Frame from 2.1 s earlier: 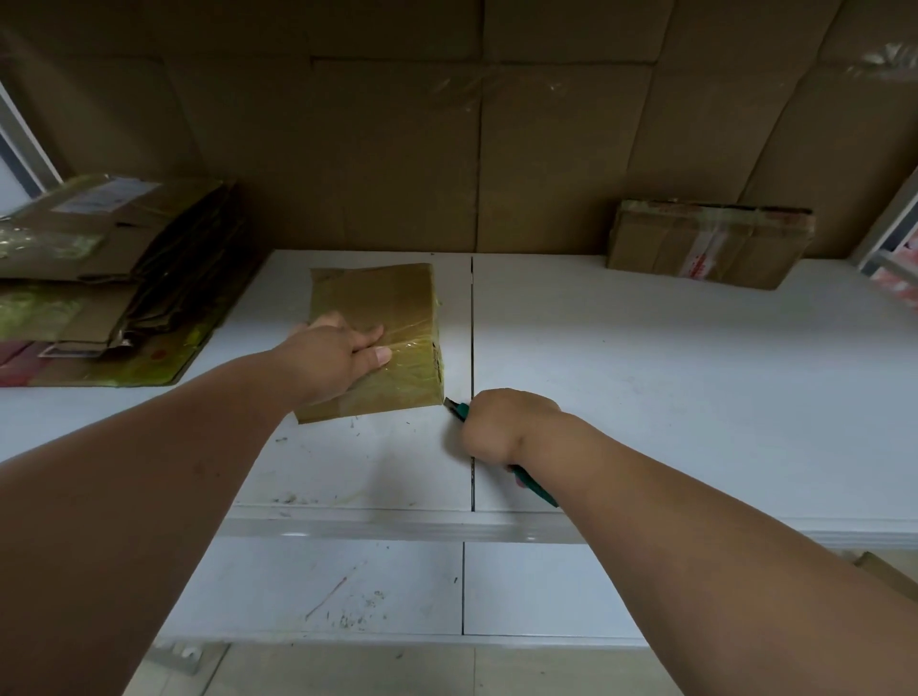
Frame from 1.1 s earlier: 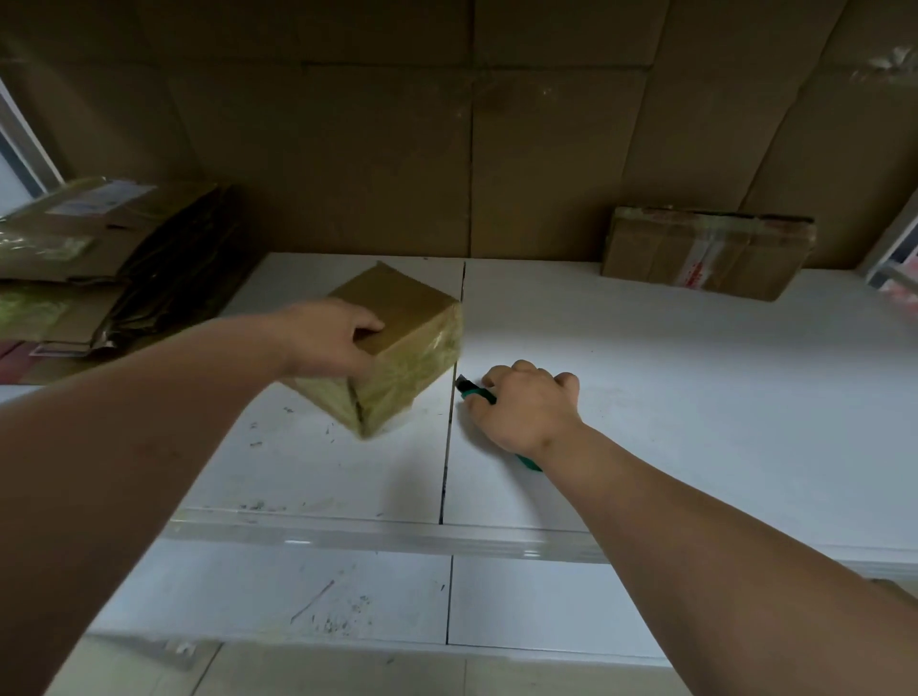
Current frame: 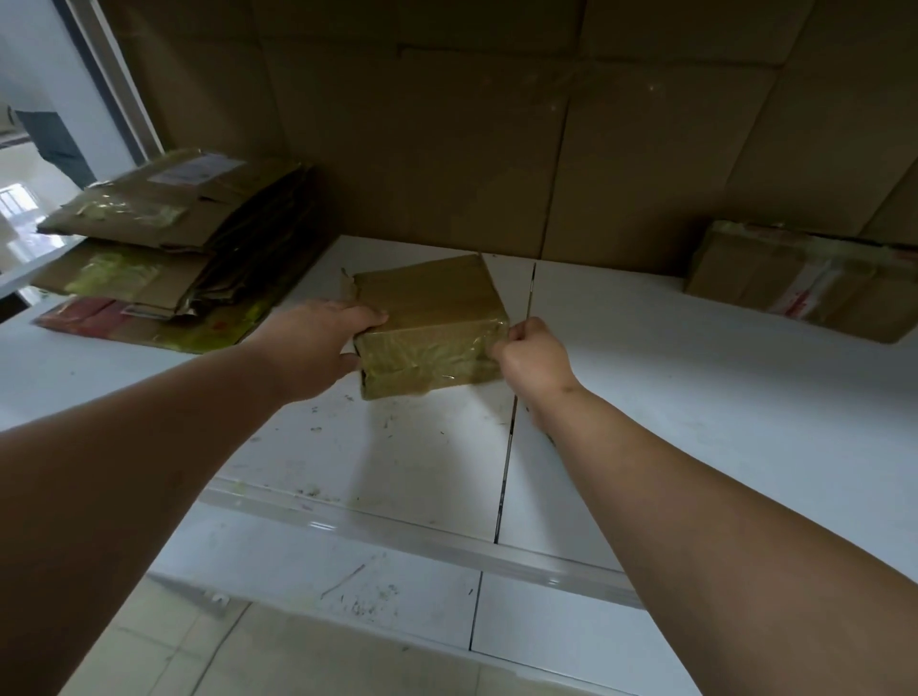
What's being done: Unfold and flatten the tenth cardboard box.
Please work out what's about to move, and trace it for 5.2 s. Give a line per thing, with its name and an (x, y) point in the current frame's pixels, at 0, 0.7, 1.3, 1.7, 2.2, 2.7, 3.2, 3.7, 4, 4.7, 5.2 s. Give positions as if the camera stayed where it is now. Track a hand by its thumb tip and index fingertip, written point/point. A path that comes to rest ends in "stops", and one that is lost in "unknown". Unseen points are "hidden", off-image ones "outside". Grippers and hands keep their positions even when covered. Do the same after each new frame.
small cardboard box with yellowish tape: (427, 324) (426, 324) (434, 322) (436, 320) (428, 315) (425, 309) (433, 307) (426, 310) (413, 307) (406, 312) (417, 333)
left hand: (364, 354)/(384, 302) (389, 393)/(377, 329) (394, 384)/(389, 326) (393, 369)/(393, 308) (372, 323)/(366, 334) (371, 289)/(340, 275) (408, 330)/(368, 292) (394, 324)/(344, 270) (369, 307)/(320, 262) (331, 312)/(316, 240) (314, 341)/(352, 294)
right hand: (497, 343)/(506, 341) (492, 340)/(494, 345) (505, 340)/(498, 345) (487, 382)/(475, 303) (475, 326)/(474, 318) (462, 329)/(496, 301) (457, 330)/(501, 311) (480, 348)/(477, 316) (469, 338)/(459, 314) (480, 325)/(476, 308) (491, 365)/(475, 336)

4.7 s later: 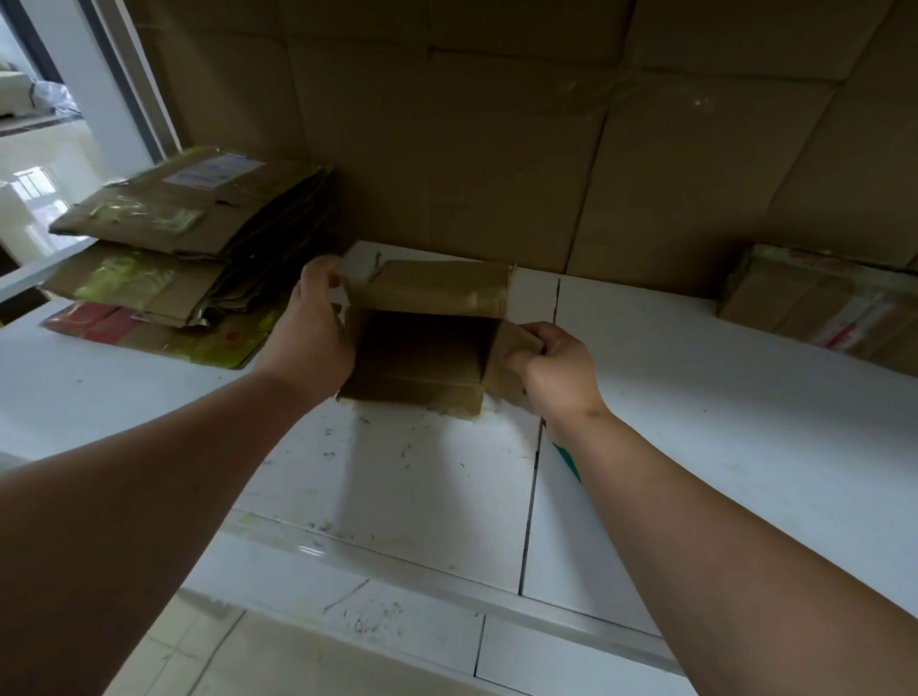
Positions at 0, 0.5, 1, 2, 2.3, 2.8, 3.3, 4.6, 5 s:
small cardboard box with yellowish tape: (429, 334) (440, 358) (430, 385) (415, 404) (414, 404) (412, 404) (416, 413) (396, 407) (399, 408)
left hand: (350, 330)/(337, 255) (332, 362)/(373, 314) (309, 400)/(372, 369) (376, 444)/(366, 386) (385, 444)/(370, 378) (399, 402)/(388, 361) (406, 393)/(388, 346) (378, 459)/(372, 374) (379, 465)/(371, 376)
right hand: (507, 351)/(504, 334) (517, 394)/(501, 362) (517, 390)/(499, 396) (446, 442)/(452, 413) (419, 453)/(436, 398) (412, 423)/(437, 372) (414, 394)/(449, 350) (380, 442)/(427, 388) (375, 447)/(422, 391)

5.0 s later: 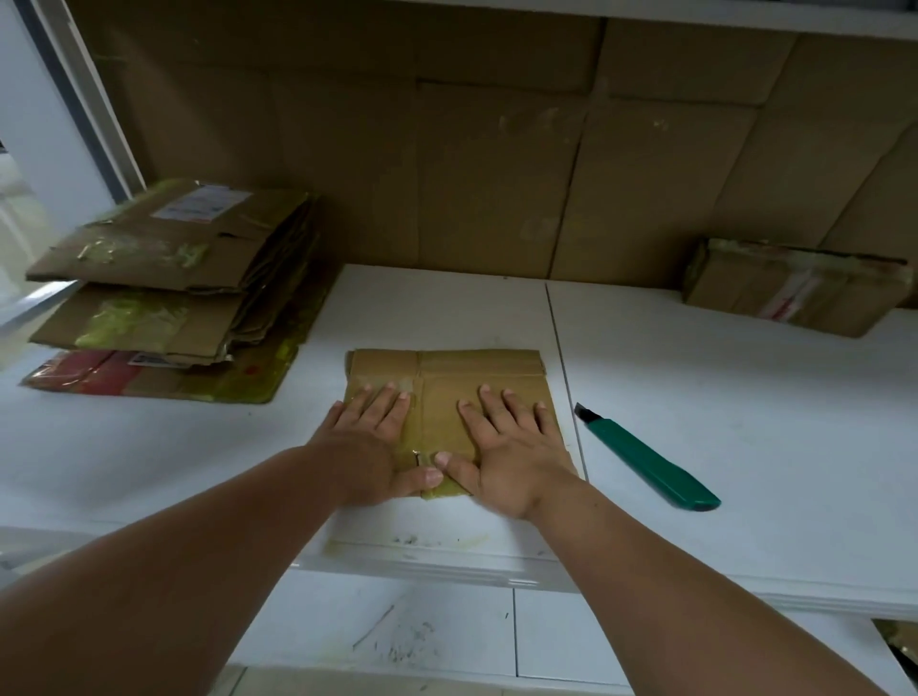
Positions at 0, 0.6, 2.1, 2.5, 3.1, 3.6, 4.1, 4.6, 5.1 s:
small cardboard box with yellowish tape: (445, 416) (466, 418) (347, 289) (218, 253) (179, 174) (167, 218) (162, 225) (160, 223) (171, 206)
left hand: (436, 472)/(405, 390) (442, 474)/(402, 388) (244, 304)/(145, 265) (203, 303)/(154, 222) (89, 219)/(37, 170) (165, 267)/(147, 258) (203, 297)/(182, 258) (209, 284)/(165, 249) (358, 279)/(338, 242)
right hand: (439, 454)/(460, 397) (498, 431)/(528, 395) (436, 339)/(446, 310) (358, 297)/(350, 300) (271, 243)/(272, 231) (234, 257)/(289, 215) (214, 298)/(237, 257) (223, 280)/(237, 273) (435, 331)/(435, 318)

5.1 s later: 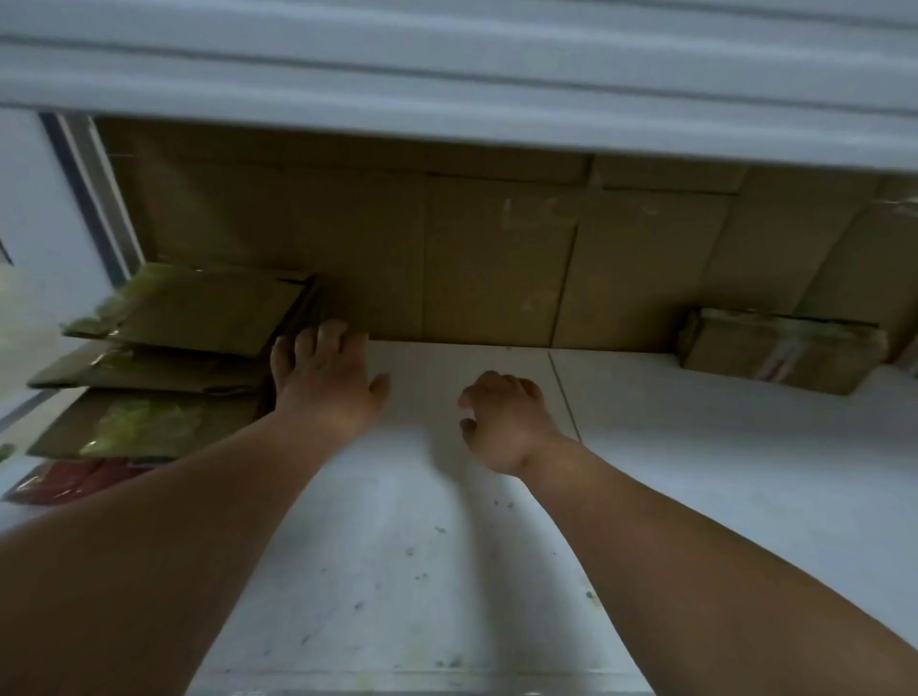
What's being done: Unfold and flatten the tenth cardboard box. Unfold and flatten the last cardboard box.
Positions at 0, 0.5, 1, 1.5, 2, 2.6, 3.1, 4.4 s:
long cardboard box with red-printed tape: (782, 350) (782, 350) (782, 350) (782, 350) (782, 350) (740, 354) (700, 377) (453, 477)
left hand: (385, 369)/(363, 331) (625, 413)/(595, 378) (695, 408)/(668, 374) (753, 395)/(710, 361) (727, 373)/(694, 342) (722, 323)/(672, 322) (660, 340)/(624, 312) (566, 484)/(520, 421)
right hand: (463, 417)/(460, 402) (724, 474)/(711, 454) (833, 467)/(821, 446) (877, 431)/(868, 407) (864, 407)/(869, 384) (864, 390)/(860, 364) (846, 419)/(841, 396) (609, 485)/(600, 462)

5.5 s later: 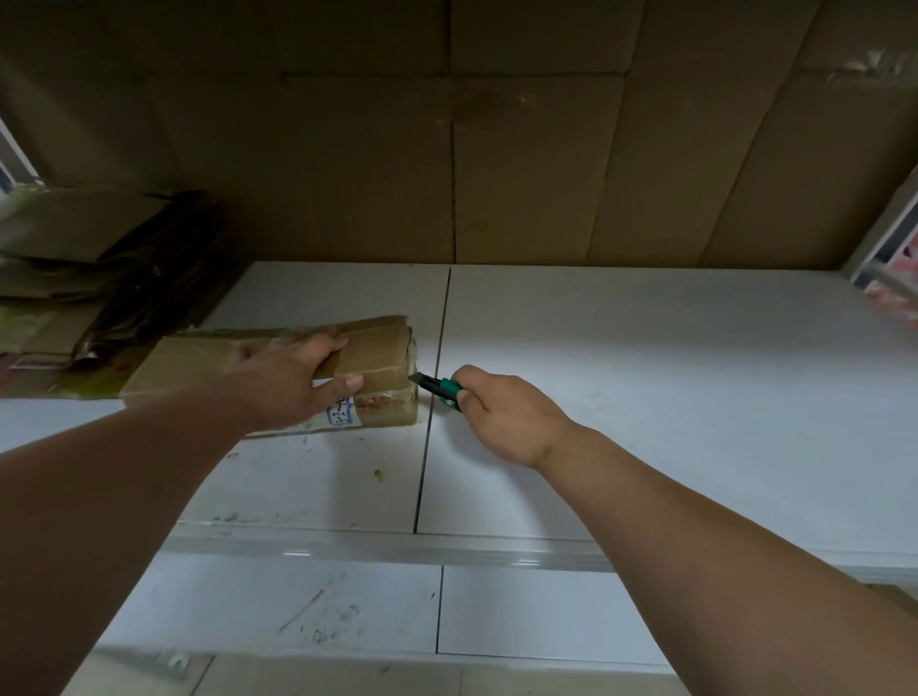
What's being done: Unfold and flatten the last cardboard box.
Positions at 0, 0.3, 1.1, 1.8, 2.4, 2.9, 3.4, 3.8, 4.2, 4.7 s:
green utility knife: (453, 393) (443, 386) (446, 413) (468, 392) (485, 394) (463, 392) (445, 387) (429, 389) (414, 400) (407, 402)
long cardboard box with red-printed tape: (280, 379) (278, 377) (277, 378) (280, 379) (318, 379) (317, 376) (317, 377) (318, 379) stops
left hand: (355, 375)/(344, 336) (358, 376)/(344, 338) (358, 379)/(347, 339) (291, 389)/(304, 316) (343, 382)/(318, 337) (326, 368)/(310, 326) (329, 368)/(307, 328) stops
right hand: (461, 389)/(455, 399) (445, 383)/(446, 398) (454, 411)/(462, 424) (458, 395)/(472, 406) (476, 364)/(471, 365) (460, 364)/(446, 355) (450, 365)/(435, 369) (427, 374)/(420, 370) (418, 382)/(407, 375) (410, 386)/(396, 378)

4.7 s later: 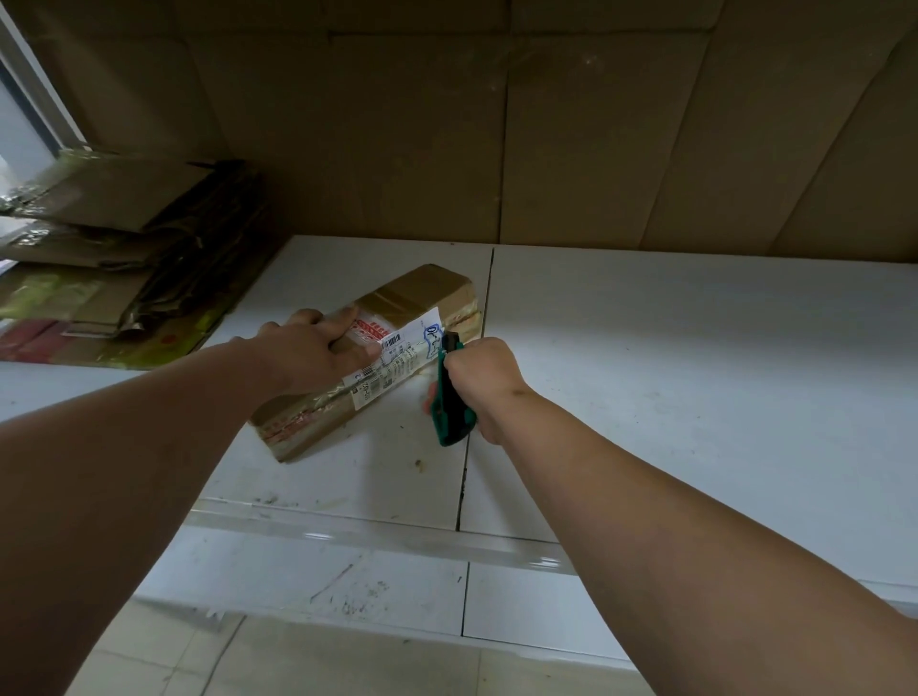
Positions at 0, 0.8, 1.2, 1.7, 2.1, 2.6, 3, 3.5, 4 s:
green utility knife: (450, 390) (425, 406) (445, 409) (450, 384) (437, 384) (412, 400) (401, 421) (424, 418) (404, 479)
left hand: (377, 351)/(351, 306) (379, 342)/(351, 303) (385, 346)/(351, 303) (389, 343)/(354, 301) (372, 352)/(345, 304) (373, 347)/(347, 304) (380, 344)/(343, 299) (362, 375)/(349, 326) (360, 377)/(347, 328)
right hand: (454, 374)/(440, 365) (423, 383)/(420, 382) (446, 380)/(436, 383) (448, 356)/(442, 360) (436, 358)/(430, 359) (411, 372)/(406, 369) (391, 382)/(399, 378) (407, 394)/(404, 388) (387, 450)/(380, 451)

